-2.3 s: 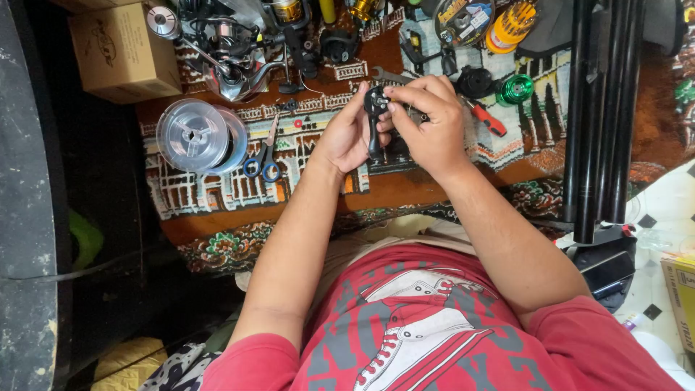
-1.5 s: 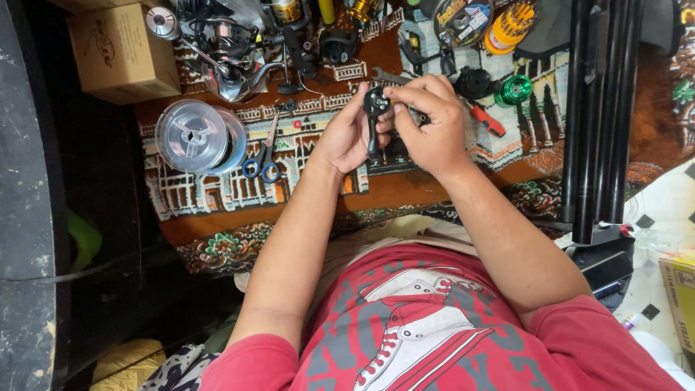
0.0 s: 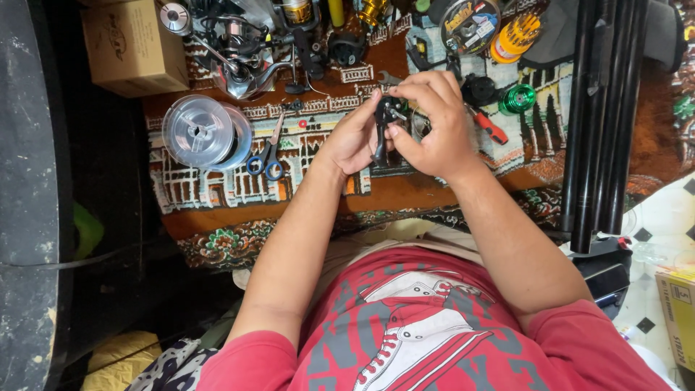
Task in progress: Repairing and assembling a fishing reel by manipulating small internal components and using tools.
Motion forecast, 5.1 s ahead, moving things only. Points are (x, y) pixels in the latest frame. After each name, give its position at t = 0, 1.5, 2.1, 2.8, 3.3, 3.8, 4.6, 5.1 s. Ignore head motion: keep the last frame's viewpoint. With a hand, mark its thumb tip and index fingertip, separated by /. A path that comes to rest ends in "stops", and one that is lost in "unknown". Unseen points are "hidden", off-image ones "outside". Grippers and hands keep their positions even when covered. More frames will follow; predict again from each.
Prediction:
black fishing reel body with shaft: (386, 115) (383, 118) (383, 116) (369, 112) (370, 118) (369, 120) (381, 115) (384, 110)
black reel rotor: (479, 90) (479, 90) (479, 90) (479, 90) (479, 90) (479, 90) (459, 114) (447, 108)
left hand: (374, 94)/(392, 105) (376, 96)/(388, 95) (370, 90)/(385, 92) (357, 86)/(377, 90) (361, 97)/(370, 97) (349, 101)/(373, 98) (372, 115)/(378, 93) (378, 116)/(380, 95)
right hand: (393, 127)/(393, 94) (403, 115)/(391, 106) (416, 119)/(407, 101) (464, 122)/(461, 117) (465, 132)/(466, 133) (464, 118)/(491, 91) (445, 125)/(468, 97) (449, 120)/(456, 88)

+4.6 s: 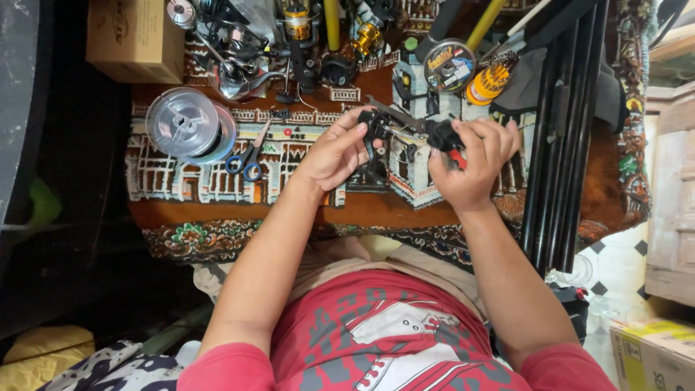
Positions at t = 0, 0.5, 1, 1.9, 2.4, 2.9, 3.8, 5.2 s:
black fishing reel body with shaft: (372, 128) (375, 124) (377, 132) (378, 135) (379, 137) (382, 143) (377, 141) (372, 138)
black reel rotor: (443, 135) (432, 129) (426, 130) (409, 132) (406, 134) (407, 144) (400, 142) (391, 132)
left hand: (364, 127)/(371, 108) (369, 129)/(373, 110) (378, 138)/(373, 119) (379, 140)/(378, 122) (379, 144)/(380, 126) (382, 150)/(383, 131) (378, 145)/(382, 128) (361, 125)/(377, 117)
right hand: (430, 143)/(452, 120) (434, 139)/(442, 111) (442, 133)/(439, 102) (407, 140)/(416, 122) (405, 139)/(416, 123) (406, 142)/(415, 137) (410, 149)/(413, 139) (389, 172)/(412, 116)

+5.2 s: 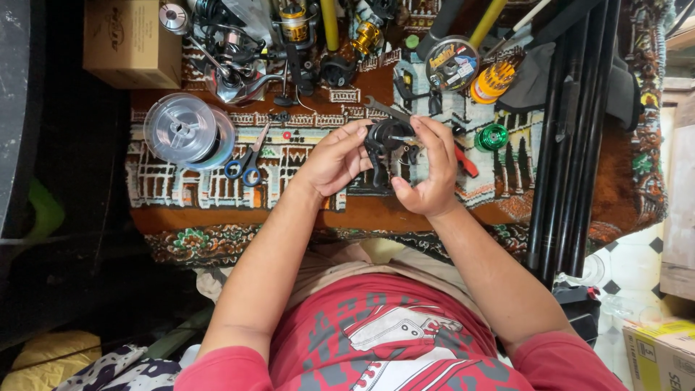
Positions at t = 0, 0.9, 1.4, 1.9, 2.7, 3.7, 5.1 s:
black fishing reel body with shaft: (372, 142) (364, 151) (363, 154) (361, 152) (365, 158) (371, 153) (365, 150)
black reel rotor: (391, 136) (380, 144) (380, 146) (379, 144) (386, 153) stops
left hand: (361, 129)/(377, 121) (364, 139)/(385, 128) (367, 140)/(387, 131) (366, 139)/(387, 130) (367, 132)/(384, 134) (361, 125)/(377, 142) (363, 140)/(376, 144)
right hand: (389, 177)/(411, 121) (398, 149)/(394, 138) (397, 152)/(395, 138) (399, 150)/(394, 139) (375, 164)/(394, 135) (373, 153)/(396, 139) (388, 170)/(404, 129)

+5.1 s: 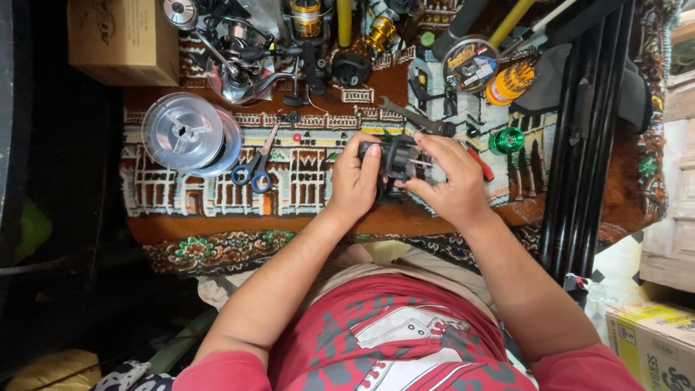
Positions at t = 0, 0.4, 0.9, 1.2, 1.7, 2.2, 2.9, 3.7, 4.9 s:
black fishing reel body with shaft: (375, 155) (374, 163) (369, 156) (371, 157) (371, 159) (358, 148) (359, 148) stops
black reel rotor: (401, 159) (401, 165) (395, 158) (399, 159) (401, 158) (374, 141) (379, 139) (379, 140) (390, 145)
left hand: (373, 145)/(386, 149) (377, 157)/(386, 157) (372, 148)/(383, 152) (376, 150)/(384, 156) (377, 151)/(385, 155) (346, 122)/(362, 125) (351, 119)/(367, 127) (354, 120)/(366, 125) (364, 142)/(372, 139)
right hand: (399, 178)/(417, 136) (401, 177)/(405, 158) (397, 173)/(397, 145) (393, 175)/(395, 151) (392, 176)/(392, 161) (372, 181)/(393, 112) (376, 165)/(386, 111) (372, 164)/(391, 117) (380, 160)/(383, 129)

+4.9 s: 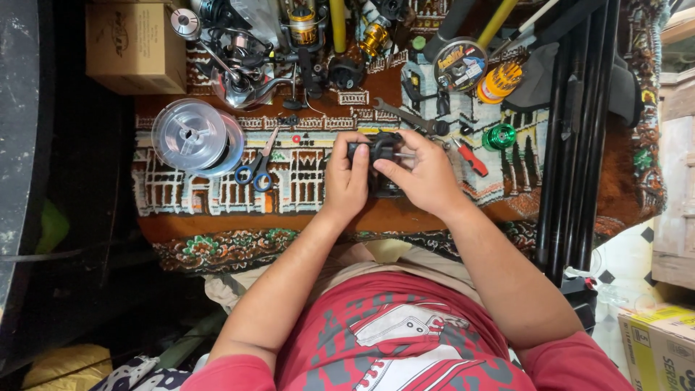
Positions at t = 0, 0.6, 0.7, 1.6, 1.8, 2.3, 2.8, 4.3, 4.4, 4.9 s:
black fishing reel body with shaft: (361, 151) (361, 157) (361, 158) (347, 153) (347, 154) (345, 150) (342, 149) (365, 161) (364, 161) (367, 153)
black reel rotor: (386, 149) (398, 153) (399, 153) (400, 160) (400, 160) (393, 165) (389, 167) (393, 186) (392, 185) (426, 154)
left hand: (361, 146)/(369, 143) (346, 142)/(359, 142) (347, 141)/(360, 141) (337, 127)/(357, 132) (337, 128)/(359, 133) (341, 128)/(361, 134) (342, 131)/(358, 133) (352, 139)/(369, 139) (352, 139)/(369, 139) (359, 146)/(367, 137)
right hand: (376, 163)/(379, 133) (390, 171)/(395, 144) (389, 171)/(395, 144) (391, 174)/(401, 143) (389, 176)/(398, 144) (382, 179)/(390, 148) (379, 182)/(387, 151) (388, 193)/(386, 156) (386, 193)/(384, 155) (424, 159)/(428, 133)

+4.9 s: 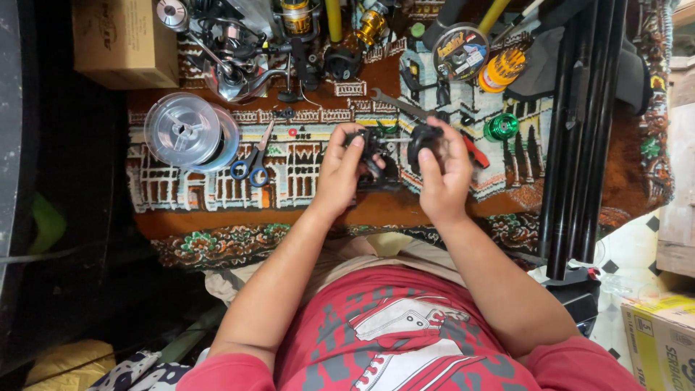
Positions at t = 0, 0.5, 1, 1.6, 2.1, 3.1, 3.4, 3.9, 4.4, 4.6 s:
black fishing reel body with shaft: (365, 146) (371, 158) (377, 163) (387, 164) (390, 163) (378, 157) (377, 156) (377, 157) (378, 162) (378, 164)
black reel rotor: (425, 147) (420, 140) (425, 142) (415, 149) (422, 155) (395, 158) (392, 156) (394, 157) (395, 162) (396, 165)
left hand: (356, 138)/(365, 129) (380, 158)/(373, 141) (393, 167)/(383, 151) (406, 174)/(396, 152) (406, 173)/(403, 152) (375, 155)/(389, 140) (373, 155)/(388, 142) stops
right hand: (423, 151)/(427, 124) (434, 142)/(424, 114) (441, 142)/(426, 114) (413, 167)/(416, 143) (411, 171)/(424, 145) (387, 170)/(397, 138) (383, 169)/(395, 137) (382, 169)/(396, 142) (384, 174)/(393, 146) (384, 177)/(392, 148)

